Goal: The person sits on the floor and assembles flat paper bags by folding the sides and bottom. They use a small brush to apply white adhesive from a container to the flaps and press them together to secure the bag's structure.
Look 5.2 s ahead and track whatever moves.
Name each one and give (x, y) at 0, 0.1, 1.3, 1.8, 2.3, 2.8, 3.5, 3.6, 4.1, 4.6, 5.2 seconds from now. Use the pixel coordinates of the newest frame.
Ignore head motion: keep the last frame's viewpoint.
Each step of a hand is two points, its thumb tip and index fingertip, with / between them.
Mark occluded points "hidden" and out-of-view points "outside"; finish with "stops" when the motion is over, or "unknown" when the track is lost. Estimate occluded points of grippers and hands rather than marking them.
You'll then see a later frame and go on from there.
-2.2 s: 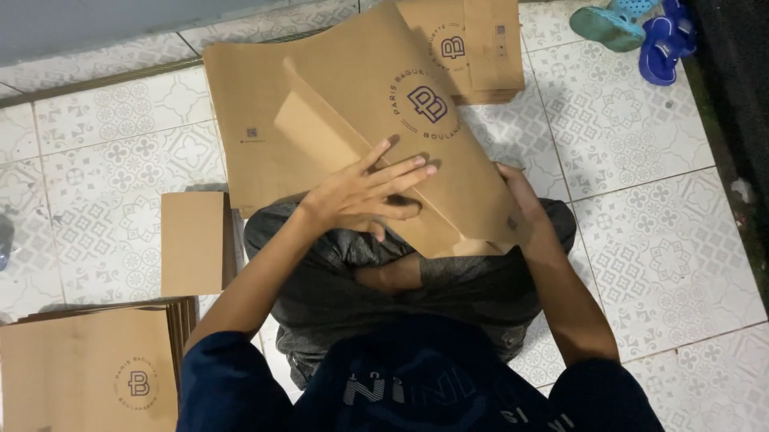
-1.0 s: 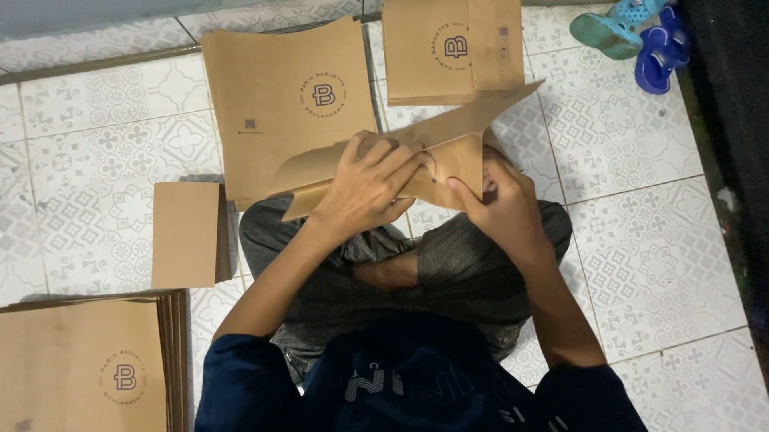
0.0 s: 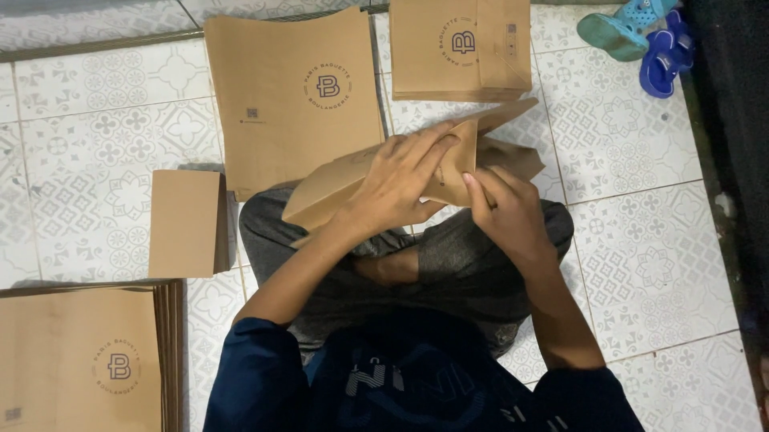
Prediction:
brown paper bag with logo: (411, 166) (415, 164) (419, 183) (421, 178) (422, 92) (418, 100) (320, 83) (323, 97) (334, 105) (337, 99) (336, 108)
left hand: (448, 199)/(457, 141) (447, 199)/(458, 139) (456, 182)/(459, 171) (461, 168)/(455, 166) (448, 138)/(453, 115) (380, 129)/(378, 120) (306, 134)/(272, 101) (316, 157)/(296, 117) (295, 151)/(282, 116) (308, 163)/(295, 121) (311, 138)/(312, 127)
right hand: (467, 177)/(466, 181) (468, 174)/(468, 183) (475, 179)/(472, 169) (499, 173)/(489, 156) (552, 129)/(540, 153) (464, 133)/(469, 128) (375, 123)/(387, 96) (373, 130)/(390, 97) (299, 137)/(284, 105) (268, 65)/(265, 43) (324, 162)/(315, 141)

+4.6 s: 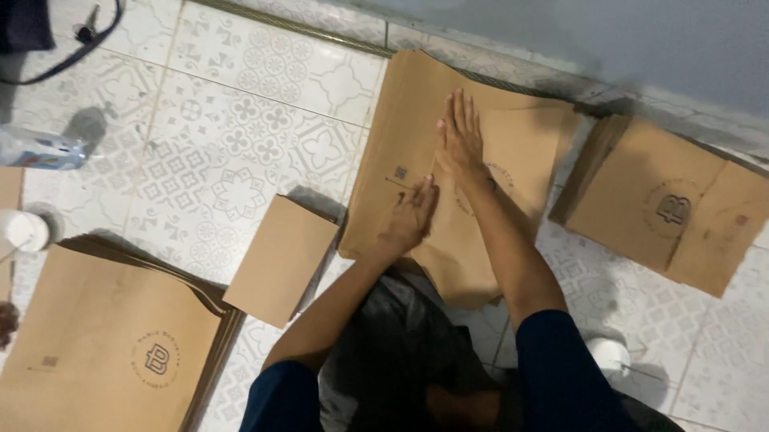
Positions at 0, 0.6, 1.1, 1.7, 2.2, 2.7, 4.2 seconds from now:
brown paper bag with logo: (495, 192) (487, 197) (486, 200) (483, 203) (484, 200) (481, 167) (478, 181)
left hand: (426, 235)/(436, 188) (440, 206)/(446, 194) (445, 207)/(446, 200) (443, 208)/(444, 198) (438, 250)/(439, 217) (430, 204)/(431, 195) (430, 275)/(426, 198)
right hand: (442, 121)/(449, 95) (447, 250)/(449, 224) (504, 157)/(528, 134) (471, 252)/(484, 219) (489, 301)/(492, 263) (508, 227)/(495, 209) (462, 290)/(492, 228)

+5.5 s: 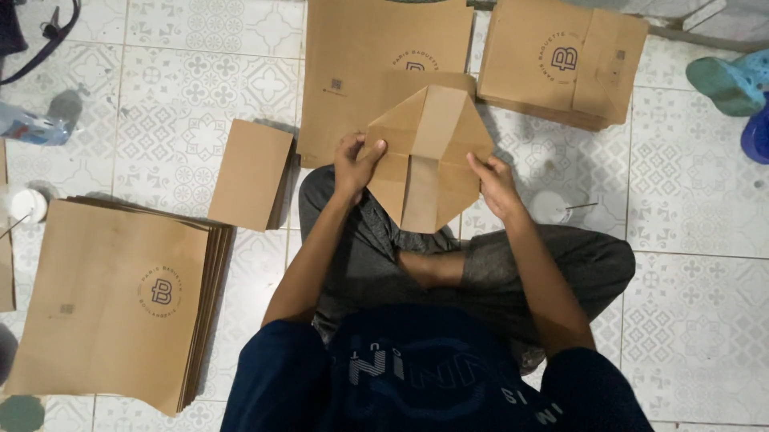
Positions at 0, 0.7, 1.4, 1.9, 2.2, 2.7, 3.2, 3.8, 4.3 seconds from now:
brown paper bag with logo: (424, 150) (419, 74) (414, 77) (413, 78) (416, 76) (420, 77) (409, 72) stops
rectangular cardboard insert: (250, 174) (250, 174) (250, 174) (250, 174) (250, 174) (250, 174) (248, 170) (258, 154) (354, 88)
left hand: (381, 138)/(371, 135) (378, 92)/(353, 81) (386, 117)/(388, 92) (402, 108)/(393, 86) (417, 95)/(412, 60) (373, 139)/(379, 130) (261, 209)/(242, 191) (264, 192)/(225, 183) (327, 108)/(315, 90)
right hand: (464, 149)/(470, 160) (467, 80)/(470, 78) (409, 108)/(413, 75) (413, 97)/(418, 69) (412, 91)/(420, 68) (399, 102)/(403, 75) (298, 139)/(297, 114) (321, 125)/(323, 124) (419, 119)/(439, 95)

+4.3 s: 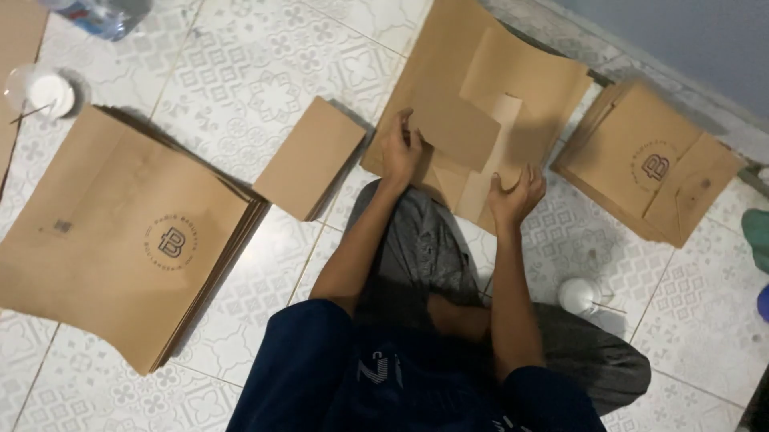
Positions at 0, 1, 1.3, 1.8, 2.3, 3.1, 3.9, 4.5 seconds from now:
brown paper bag with logo: (507, 120) (521, 120) (523, 115) (519, 113) (517, 119) (505, 127) (506, 138) (512, 142)
rectangular cardboard insert: (451, 124) (514, 153) (525, 153) (522, 150) (510, 153) (493, 166) (492, 166) (499, 164)
left hand: (413, 130)/(410, 109) (491, 176)/(491, 138) (508, 171)/(485, 115) (484, 153)/(469, 128) (474, 151)/(473, 140) (466, 156)/(458, 158) (465, 156)/(469, 128) (472, 156)/(475, 142)
right hand: (495, 174)/(526, 162) (522, 156)/(584, 141) (532, 155)/(590, 138) (531, 152)/(591, 136) (506, 156)/(565, 129) (495, 197)/(488, 144) stops

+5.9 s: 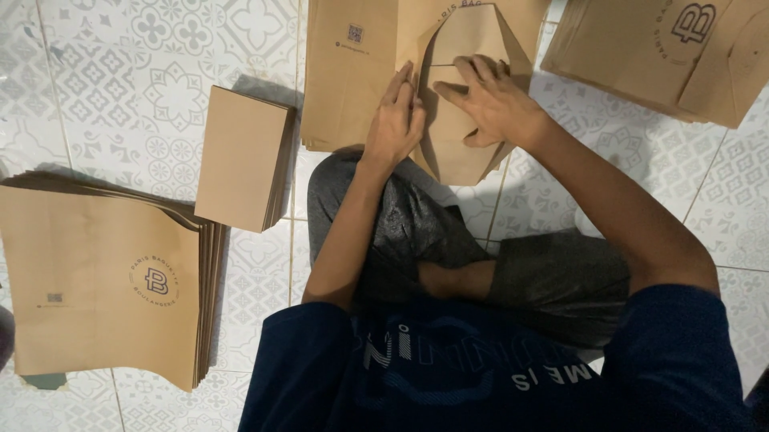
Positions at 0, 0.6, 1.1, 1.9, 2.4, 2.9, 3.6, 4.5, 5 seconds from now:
brown paper bag with logo: (464, 74) (467, 73) (468, 75) (469, 76) (466, 68) (462, 64) (462, 64) (487, 83) (487, 83)
plastic cup of white glue: (598, 220) (598, 220) (598, 220) (598, 220) (598, 220) (598, 220) (598, 220) (598, 213) (583, 209)
small thin glue brush: (639, 225) (639, 225) (639, 225) (639, 225) (639, 225) (639, 225) (639, 225) (611, 208) (597, 200)
left hand: (416, 99)/(416, 89) (414, 101)/(416, 85) (416, 100)/(416, 91) (420, 105)/(417, 103) (424, 110)/(419, 90) (441, 116)/(429, 93) (442, 106)/(425, 57) (576, 239)/(561, 198) (558, 230)/(546, 200)
right hand: (467, 144)/(436, 84) (476, 148)/(453, 81) (475, 149)/(446, 85) (470, 146)/(441, 91) (463, 152)/(439, 94) (451, 148)/(442, 94) (447, 164)/(457, 130) (609, 208)/(671, 191) (611, 195)/(612, 186)

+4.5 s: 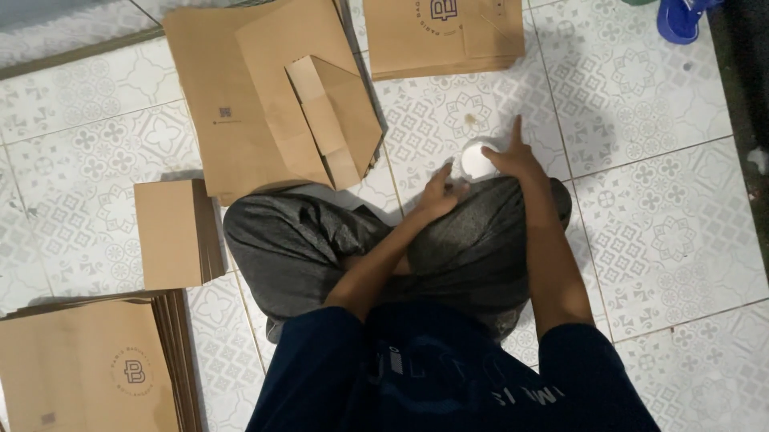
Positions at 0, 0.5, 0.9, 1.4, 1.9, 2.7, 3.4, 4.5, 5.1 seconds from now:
brown paper bag with logo: (310, 90) (310, 90) (310, 90) (310, 90) (310, 90) (302, 90) (293, 86) stops
plastic cup of white glue: (481, 160) (456, 158) stops
small thin glue brush: (484, 150) (475, 150) (474, 146) (476, 143) (476, 141) (370, 111) (297, 131) (293, 139) (287, 116)
left hand: (470, 185)/(450, 162) (439, 179)/(425, 163) (434, 185)/(423, 169) (452, 177)/(435, 147) (438, 168)/(437, 132) (325, 132)/(267, 95) (276, 138)/(277, 136) (275, 138)/(277, 126) (273, 138)/(277, 136)
right hand: (477, 149)/(520, 116) (479, 141)/(479, 135) (471, 134)/(479, 142) (474, 139)/(476, 137) (478, 139)/(472, 134) (374, 105)/(381, 97) (299, 127)/(303, 121) (295, 139)/(297, 134) (293, 118)/(299, 117)

